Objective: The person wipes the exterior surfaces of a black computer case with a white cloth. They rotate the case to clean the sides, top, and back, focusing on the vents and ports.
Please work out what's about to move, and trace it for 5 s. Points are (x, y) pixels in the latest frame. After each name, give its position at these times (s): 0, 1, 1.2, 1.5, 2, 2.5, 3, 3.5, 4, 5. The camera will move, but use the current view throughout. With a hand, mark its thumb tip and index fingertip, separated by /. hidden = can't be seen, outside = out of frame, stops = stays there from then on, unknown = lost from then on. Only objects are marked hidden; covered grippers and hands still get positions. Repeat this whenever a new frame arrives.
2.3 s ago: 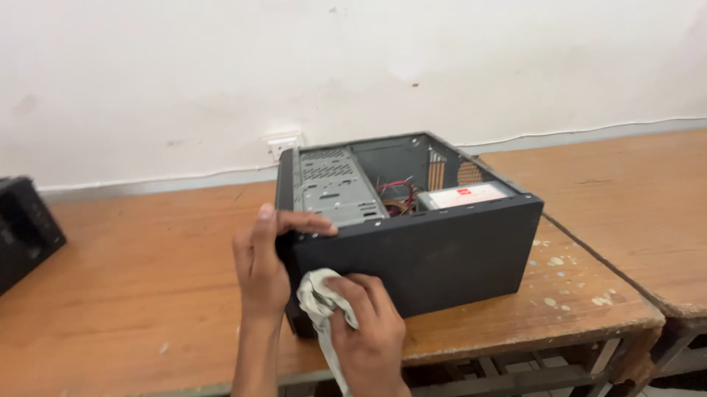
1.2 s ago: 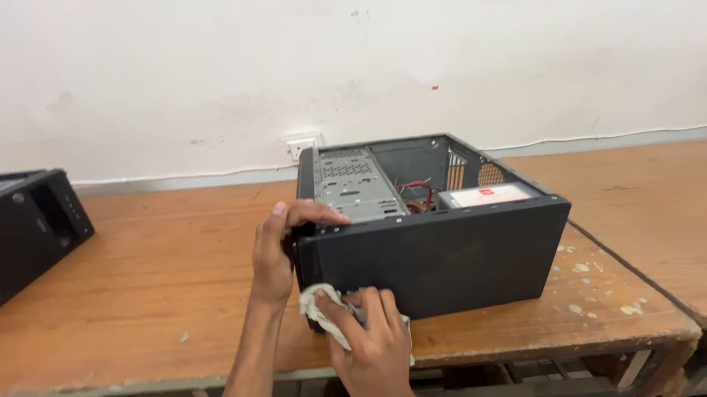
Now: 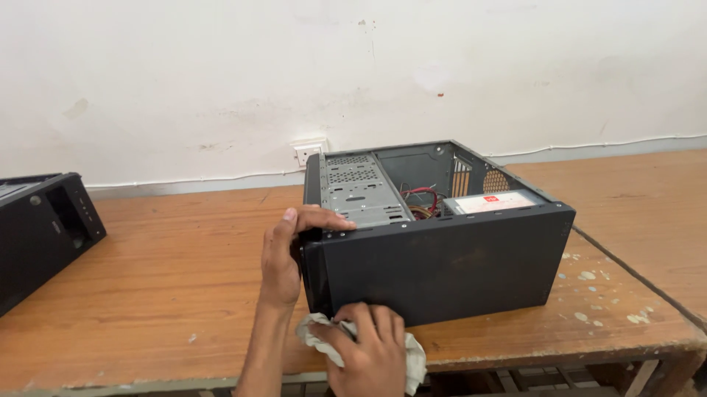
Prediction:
white cloth: (348, 344) (476, 281) (522, 269) (381, 275) (563, 285) (396, 289) (441, 287) (494, 276) (408, 290) (343, 307)
left hand: (285, 210)/(340, 225) (291, 210)/(341, 224) (297, 207)/(345, 223) (314, 188)/(357, 205) (374, 208)/(381, 215) (374, 214)/(384, 217) (374, 208)/(380, 219) (364, 205)/(373, 221) (337, 211)/(355, 211) (293, 232)/(307, 201)
right hand: (333, 348)/(315, 329) (477, 249)/(503, 238) (520, 244)/(535, 240) (384, 285)/(378, 248) (541, 270)/(572, 255) (412, 299)/(416, 248) (430, 273)/(458, 257) (514, 258)/(532, 243) (437, 272)/(454, 237) (333, 263)/(315, 231)

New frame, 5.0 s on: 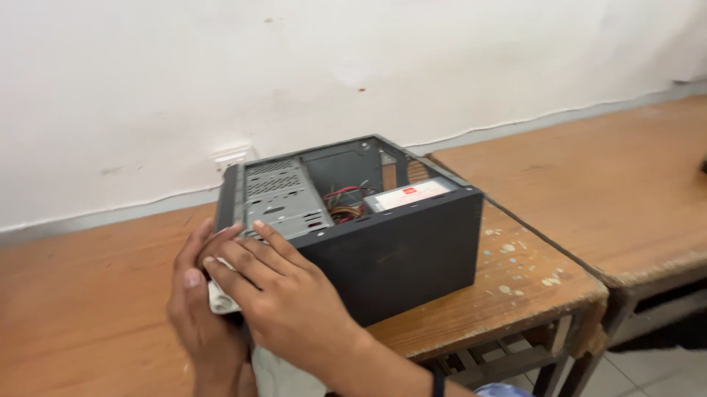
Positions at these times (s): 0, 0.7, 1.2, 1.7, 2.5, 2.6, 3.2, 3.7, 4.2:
white cloth: (256, 342) (419, 271) (356, 321) (466, 292) (437, 262) (435, 279) (401, 316) (313, 338) (368, 278)
left hand: (188, 268)/(208, 227) (211, 263)/(227, 232) (198, 271)/(212, 233) (193, 260)/(215, 231) (196, 279)/(210, 249) (199, 275)/(218, 248) (202, 264)/(221, 236) (197, 268)/(218, 241) (185, 268)/(216, 242)
right hand: (243, 294)/(213, 262) (354, 255)/(329, 225) (356, 244)/(328, 225) (407, 181)/(421, 207) (348, 188)/(364, 171) (357, 201)/(368, 172) (376, 352)/(390, 301) (298, 358)/(302, 324) (376, 257)/(390, 246)

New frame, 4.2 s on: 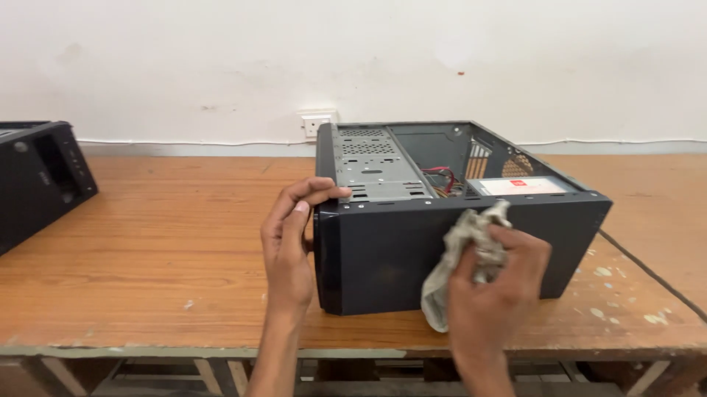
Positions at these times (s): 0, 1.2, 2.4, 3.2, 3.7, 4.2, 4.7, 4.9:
open black computer case: (453, 218) (451, 221) (442, 215) (449, 213) (456, 211) (461, 204) (460, 203) (453, 215)
white cloth: (466, 256) (414, 298) (414, 278) (593, 273) (573, 298) (556, 318) (402, 269) (494, 249)
left hand: (301, 203)/(330, 186) (321, 209)/(338, 185) (316, 211)/(328, 186) (533, 255)/(533, 232) (424, 169)/(427, 176) (470, 190)/(441, 187) (405, 180)/(402, 172) (402, 181)/(401, 174)
right hand: (478, 238)/(499, 229) (377, 328)/(406, 284) (358, 305)/(418, 242) (600, 322)/(571, 273) unknown

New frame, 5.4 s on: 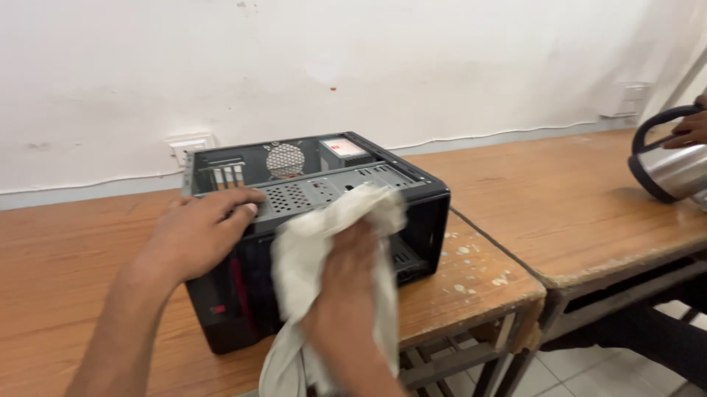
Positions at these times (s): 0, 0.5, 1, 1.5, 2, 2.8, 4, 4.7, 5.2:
open black computer case: (314, 234) (318, 236) (312, 230) (323, 233) (327, 232) (324, 228) (326, 232) (330, 228) (328, 225)
white cloth: (326, 270) (417, 273) (432, 260) (402, 291) (279, 309) (248, 297) (287, 356) (262, 350) (302, 331)
right hand: (293, 290)/(343, 232) (431, 211)/(432, 217) (430, 212)/(432, 205) (362, 283)/(361, 309) (269, 321)/(283, 290) (272, 323)/(270, 285) outside/(290, 340) (230, 349)/(241, 316) (249, 318)/(259, 304)

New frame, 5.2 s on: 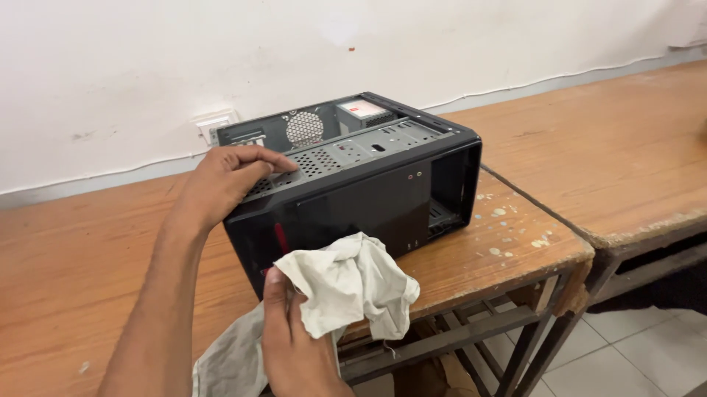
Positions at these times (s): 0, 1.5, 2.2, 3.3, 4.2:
open black computer case: (349, 190) (352, 196) (339, 202) (357, 186) (346, 193)
white cloth: (331, 298) (313, 314) (391, 305) (326, 217) (389, 251)
left hand: (268, 169)/(290, 170) (265, 170)/(287, 173) (248, 165)/(270, 169) (266, 158)/(286, 156) (257, 160)/(281, 155)
right hand: (277, 287)/(289, 274) (291, 320)/(297, 292) (389, 253)/(396, 239) (252, 242)/(261, 216) (315, 248)/(318, 248)

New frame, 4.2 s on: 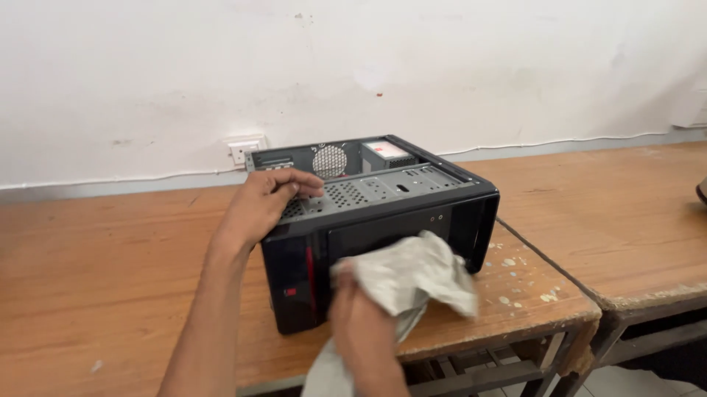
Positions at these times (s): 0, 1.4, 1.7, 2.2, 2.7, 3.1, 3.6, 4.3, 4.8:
open black computer case: (371, 226) (370, 230) (372, 228) (373, 228) (368, 225) (370, 238) (343, 225) (362, 220) (370, 230)
white cloth: (403, 285) (340, 352) (327, 354) (326, 366) (317, 356) (394, 316) (479, 282) (450, 316) (412, 257)
left hand: (297, 186)/(318, 184) (295, 193)/(316, 196) (296, 194)/(317, 195) (292, 192)/(314, 192) (247, 177)/(279, 198) (255, 202)/(277, 243) (467, 203)/(455, 202) (316, 181)/(302, 223) (341, 208)/(321, 244)
right hand: (337, 272)/(337, 273) outside/(318, 354) (312, 323)/(311, 314) (315, 313)/(319, 307) (316, 321)/(308, 321) (417, 284)/(382, 283) (494, 220)/(472, 221) (475, 347)/(473, 321) (367, 264)/(411, 216)

